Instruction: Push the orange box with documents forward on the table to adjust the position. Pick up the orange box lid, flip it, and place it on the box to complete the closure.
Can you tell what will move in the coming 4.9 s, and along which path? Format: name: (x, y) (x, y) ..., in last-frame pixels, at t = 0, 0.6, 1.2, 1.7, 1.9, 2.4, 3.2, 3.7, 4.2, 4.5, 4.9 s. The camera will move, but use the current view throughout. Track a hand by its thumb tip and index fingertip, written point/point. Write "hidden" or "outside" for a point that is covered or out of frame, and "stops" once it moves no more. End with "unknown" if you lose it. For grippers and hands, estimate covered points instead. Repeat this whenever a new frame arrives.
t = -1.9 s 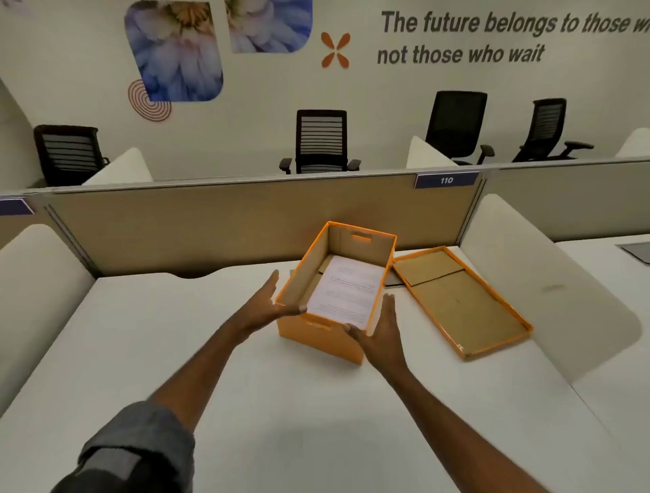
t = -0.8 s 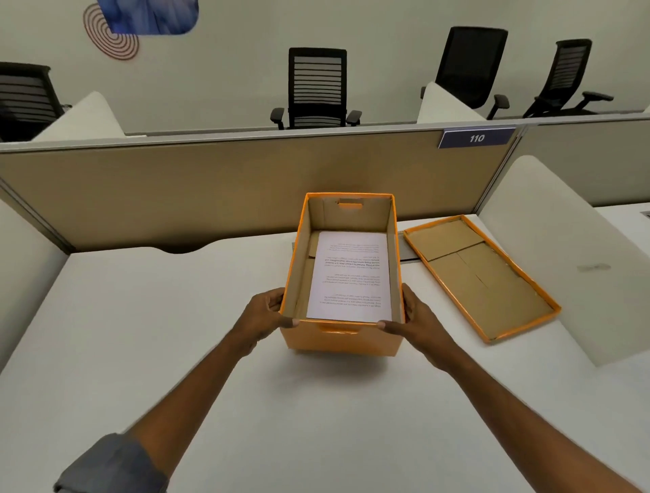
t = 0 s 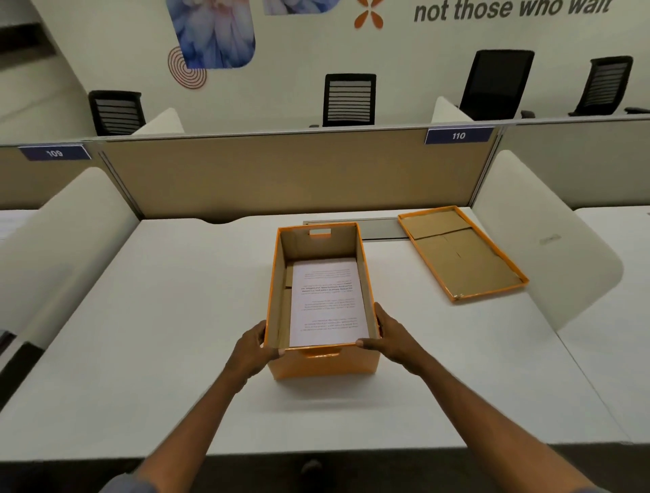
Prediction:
orange box lid: (461, 252) (461, 252) (461, 252) (461, 252) (454, 254) (452, 258) (461, 253) (445, 238) (417, 207) (384, 197) (347, 258)
left hand: (290, 350)/(281, 324) (387, 308)/(365, 269) (487, 289)/(468, 263) (484, 310)/(471, 291) (466, 308)/(454, 282) (460, 301)/(443, 275) (448, 316)/(434, 273) (440, 321)/(441, 264) (445, 267)/(448, 233) (449, 274)/(379, 244) (298, 321)/(285, 308)
right hand: (354, 343)/(366, 302) (428, 303)/(456, 277) (506, 283)/(530, 263) (498, 292)/(515, 278) (499, 288)/(523, 272) (505, 295)/(507, 275) (517, 319)/(521, 291) (513, 290)/(503, 286) (492, 255)/(444, 259) (421, 274)/(404, 272) (399, 303)/(407, 280)

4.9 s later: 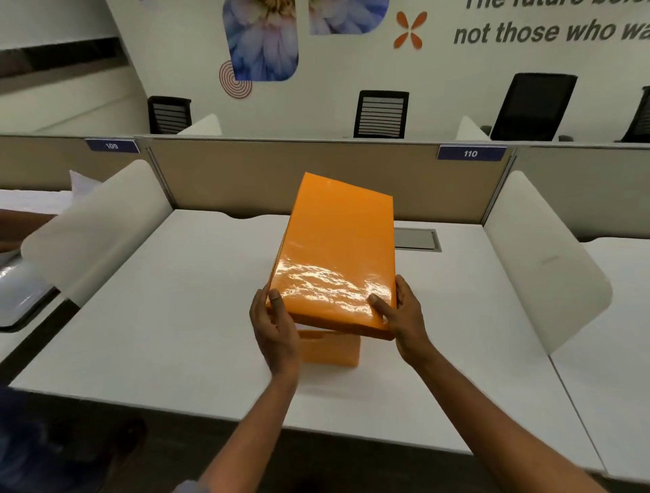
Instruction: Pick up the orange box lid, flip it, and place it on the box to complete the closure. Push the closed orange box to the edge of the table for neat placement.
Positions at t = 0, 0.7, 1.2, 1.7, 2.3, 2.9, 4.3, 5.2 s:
orange cardboard box: (325, 346) (325, 346) (325, 346) (325, 346) hidden hidden (273, 331) (147, 253)
orange box lid: (337, 254) (321, 277) (321, 281) (318, 287) (320, 311) (320, 313) (293, 267) (173, 211)
left hand: (274, 294)/(267, 284) (257, 310)/(257, 299) (256, 314)/(253, 304) (256, 325)/(250, 315) (302, 231)/(290, 218) (306, 234)/(286, 222) (234, 281)/(229, 272) (118, 227)/(119, 216)
right hand: (370, 295)/(385, 276) (336, 303)/(356, 288) (331, 304)/(359, 288) (331, 315)/(356, 291) (353, 221)/(360, 221) (353, 225)/(366, 225) (301, 296)/(315, 287) (166, 230)/(168, 229)

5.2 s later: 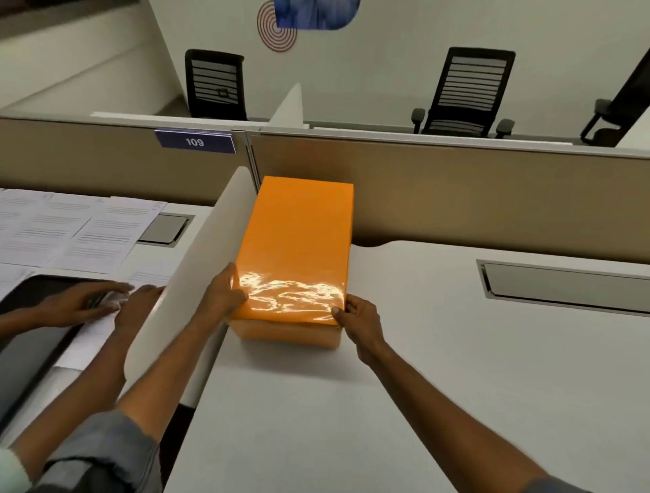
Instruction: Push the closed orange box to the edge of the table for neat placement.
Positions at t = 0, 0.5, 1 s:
orange cardboard box: (288, 331) (274, 317) (276, 319)
orange box lid: (298, 249) (285, 242) (280, 242)
left hand: (245, 293)/(238, 269) (254, 283)/(246, 267) (276, 282)/(262, 260)
right hand: (335, 310)/(332, 304) (286, 308)/(299, 275) (289, 307)/(306, 276)

